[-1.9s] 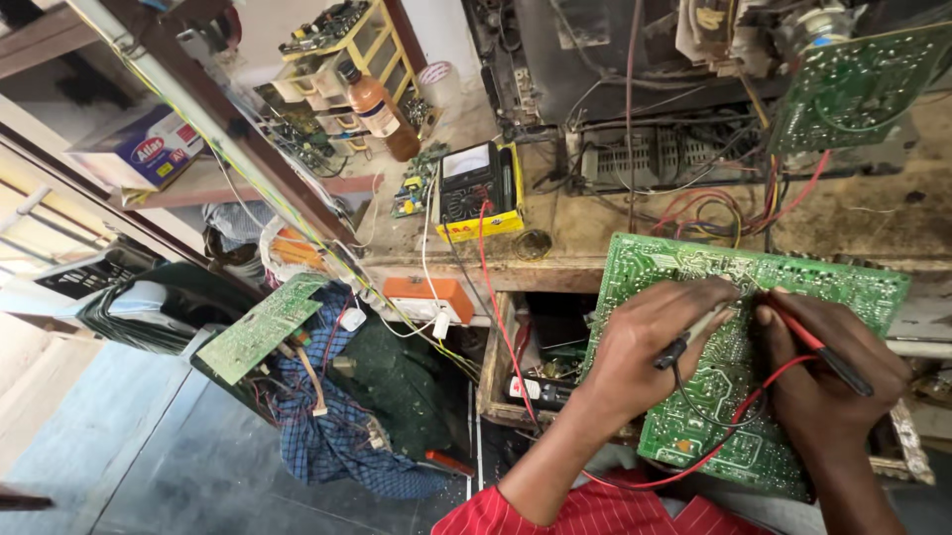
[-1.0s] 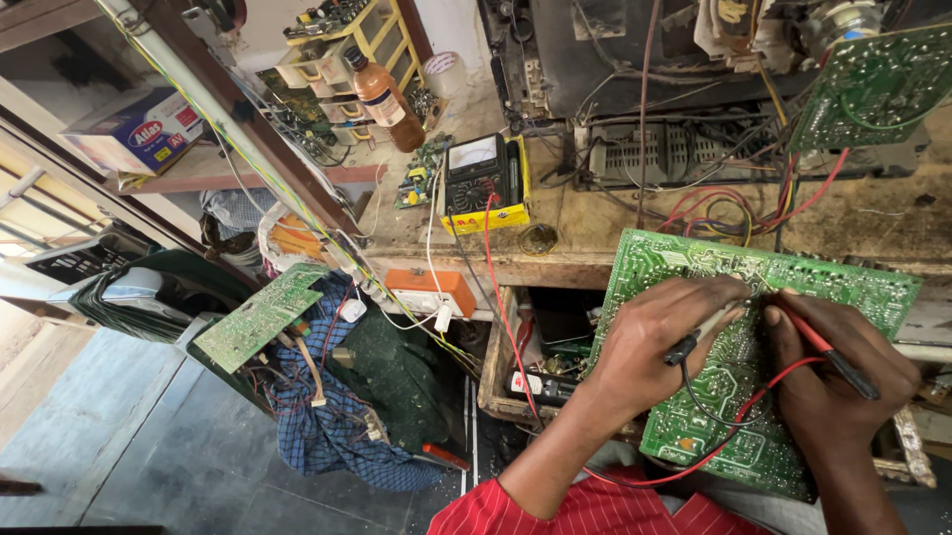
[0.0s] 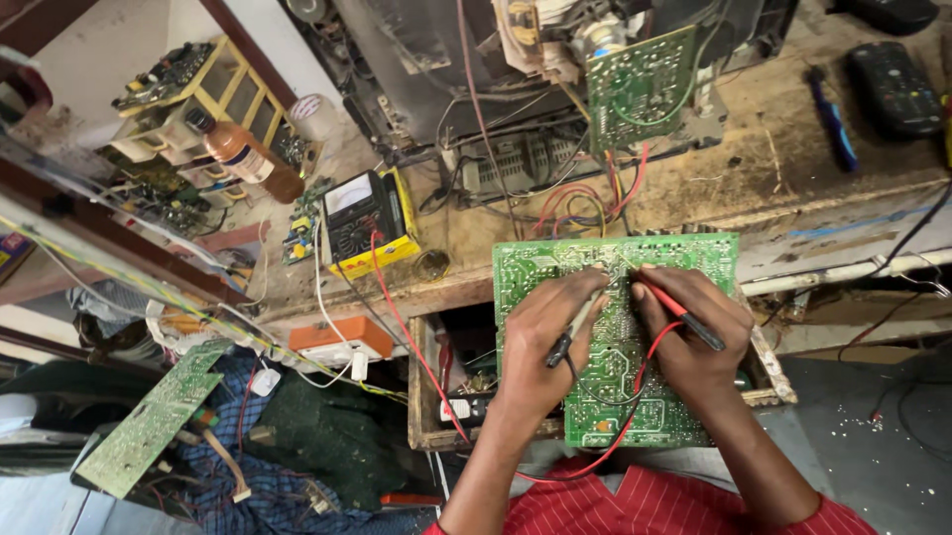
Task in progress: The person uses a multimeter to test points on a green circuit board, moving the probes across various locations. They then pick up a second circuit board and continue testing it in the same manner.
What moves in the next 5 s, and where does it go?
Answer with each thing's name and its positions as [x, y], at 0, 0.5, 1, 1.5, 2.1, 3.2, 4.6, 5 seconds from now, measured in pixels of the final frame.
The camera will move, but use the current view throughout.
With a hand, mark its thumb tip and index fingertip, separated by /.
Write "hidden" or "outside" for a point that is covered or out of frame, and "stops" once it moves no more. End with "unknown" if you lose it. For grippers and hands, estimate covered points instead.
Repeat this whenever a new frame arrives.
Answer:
red multimeter probe: [678, 311] [671, 325] [687, 325] [692, 331] [687, 334] [676, 340] [689, 329] [687, 334]
gray and black multimeter probe: [573, 327] [563, 341] [576, 340] [579, 346] [578, 352] [568, 344] [582, 332] [580, 337]
left hand: [602, 301]/[600, 278] [595, 313]/[594, 290] [596, 323]/[598, 299] [601, 329]/[603, 305] [600, 332]/[600, 305] [602, 319]/[600, 295] [605, 312]/[605, 291] [613, 312]/[611, 286]
right hand: [640, 287]/[646, 264] [632, 299]/[636, 276] [645, 296]/[649, 285] [648, 301]/[651, 290] [646, 305]/[650, 294] [634, 314]/[637, 294] [645, 302]/[648, 289] [644, 307]/[648, 286]

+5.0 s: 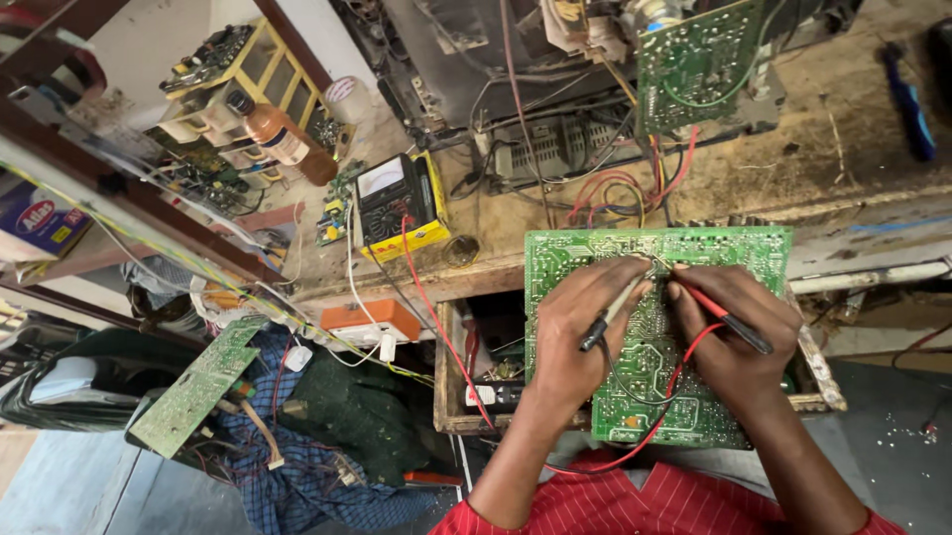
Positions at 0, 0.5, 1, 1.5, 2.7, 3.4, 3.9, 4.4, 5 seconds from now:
red multimeter probe: [723, 315] [723, 315] [729, 312] [721, 316] [709, 322] [711, 315] [697, 298] [704, 294] [718, 291]
gray and black multimeter probe: [610, 314] [611, 313] [617, 309] [607, 315] [565, 301] [561, 298] [561, 297] [571, 296] [581, 293]
left hand: [645, 289]/[644, 262] [648, 288]/[647, 263] [644, 290]/[645, 267] [639, 294]/[645, 266] [612, 278]/[607, 255] [609, 277]/[603, 256] [608, 277]/[604, 255] [615, 277]/[613, 254] [620, 276]/[614, 259]
right hand: [678, 286]/[683, 264] [676, 287]/[681, 265] [683, 281]/[687, 268] [677, 288]/[685, 267] [666, 295]/[677, 280] [669, 291]/[678, 272] [656, 277]/[663, 257] [660, 275]/[663, 256] [670, 265]/[678, 257]

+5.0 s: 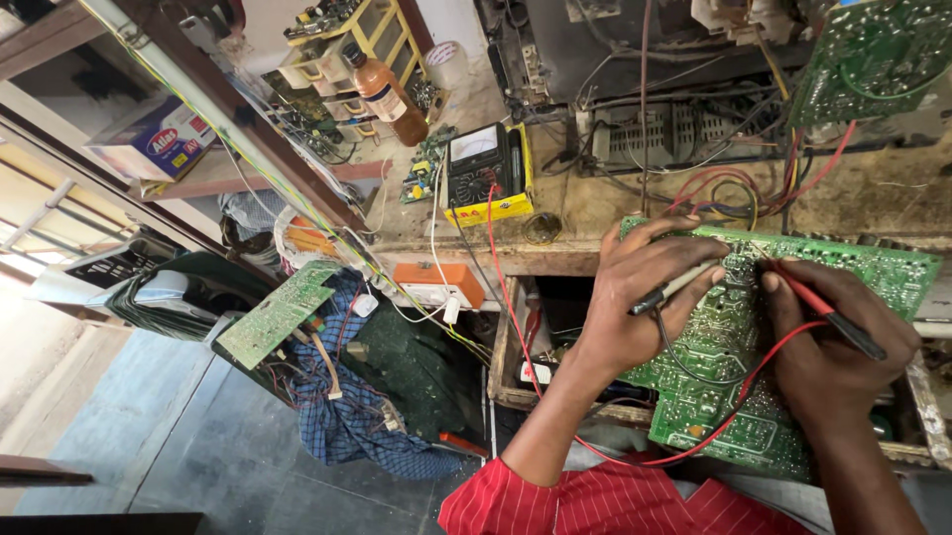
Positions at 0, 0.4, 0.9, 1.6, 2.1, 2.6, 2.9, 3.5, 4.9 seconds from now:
red multimeter probe: [827, 312] [826, 314] [791, 316] [792, 315] [799, 311] [807, 312] [815, 311] [804, 309] [815, 305]
gray and black multimeter probe: [671, 287] [669, 290] [652, 291] [652, 291] [662, 288] [658, 289] [659, 291] [656, 292] [669, 287]
right hand: [774, 276]/[786, 269] [770, 274]/[777, 268] [750, 288]/[762, 261] [753, 288]/[762, 257] [763, 284]/[768, 254] [767, 281]/[772, 262] [767, 283]/[779, 253] [758, 283]/[766, 252] [769, 277]/[778, 251]

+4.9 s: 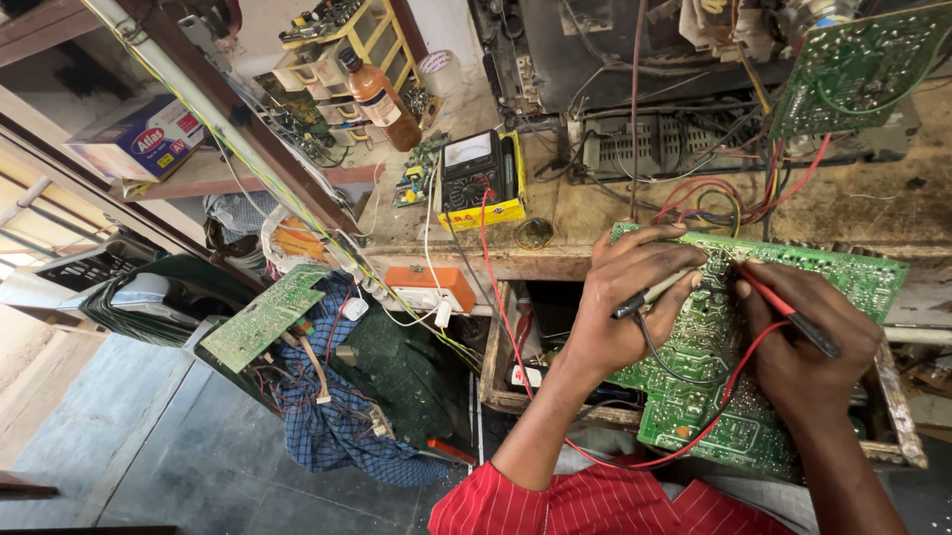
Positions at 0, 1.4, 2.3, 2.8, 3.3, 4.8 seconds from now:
red multimeter probe: [788, 311] [778, 317] [777, 318] [776, 318] [774, 316] [791, 330]
gray and black multimeter probe: [652, 293] [619, 289] [604, 287] stops
left hand: [696, 278]/[696, 266] [674, 272]/[673, 255] [656, 270]/[654, 257] stops

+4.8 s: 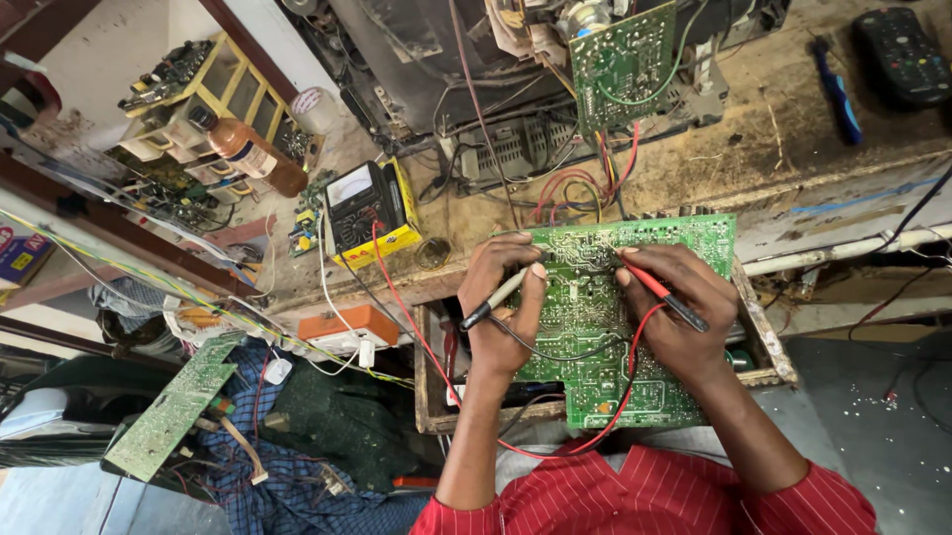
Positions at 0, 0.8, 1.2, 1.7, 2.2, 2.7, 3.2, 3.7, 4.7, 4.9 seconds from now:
red multimeter probe: [663, 293] [678, 316] [683, 309] [743, 364] [753, 310] [840, 346] [780, 355] [757, 365] [738, 364] [736, 366]
gray and black multimeter probe: [495, 299] [501, 306] [485, 361] hidden hidden hidden [610, 367] [616, 374] [629, 379] [631, 378]
left hand: [537, 267]/[533, 259] [542, 279]/[534, 266] [518, 311]/[523, 281] outside outside outside [650, 350]/[653, 291] [656, 340]/[652, 325] [664, 343]/[668, 323] [665, 344]/[669, 324]
right hand: [622, 271]/[628, 251] [637, 292]/[640, 278] [643, 286]/[648, 275] [684, 327]/[700, 321] [730, 326]/[752, 318] [780, 308]/[802, 300] [727, 319]/[739, 309] [713, 330]/[722, 320] [697, 332]/[707, 322] [697, 332]/[705, 324]

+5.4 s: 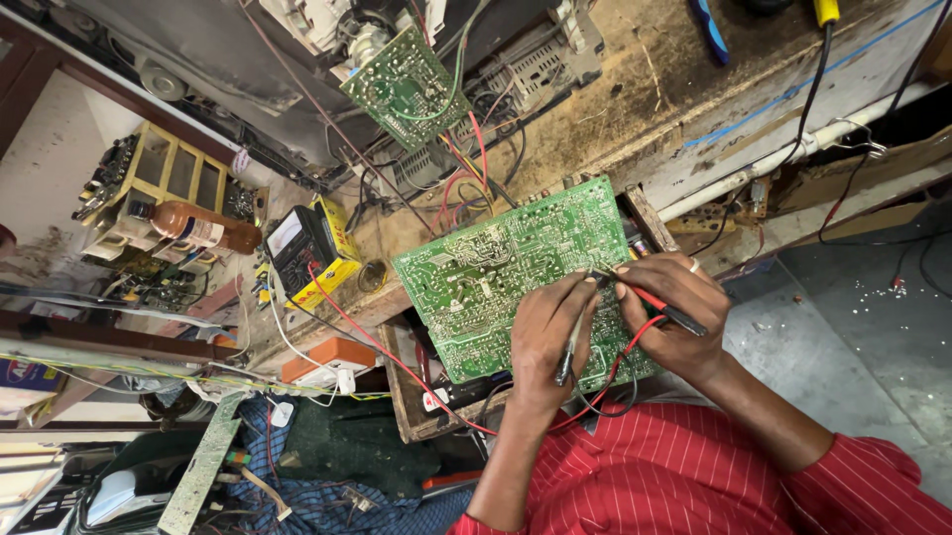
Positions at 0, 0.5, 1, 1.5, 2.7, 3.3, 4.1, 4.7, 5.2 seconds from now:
red multimeter probe: [659, 306] [660, 305] [673, 287] [702, 264] [692, 283] [678, 293] [690, 280] [701, 270] [701, 272]
gray and black multimeter probe: [571, 342] [571, 341] [586, 335] [599, 329] hidden [586, 345] [594, 338] [600, 334] [601, 335]
left hand: [594, 301]/[591, 282] [593, 304]/[593, 282] [594, 328]/[596, 279] [588, 324]/[607, 271] [595, 325]/[604, 272] [605, 301]/[600, 274] [594, 315]/[606, 276] stops
right hand: [621, 284]/[624, 271] [623, 281]/[625, 269] [643, 273]/[638, 262] [673, 265]/[672, 253] [651, 261]/[653, 258] [638, 271]/[639, 262] [656, 266]/[652, 258] [672, 264]/[668, 256] [668, 264]/[666, 256]

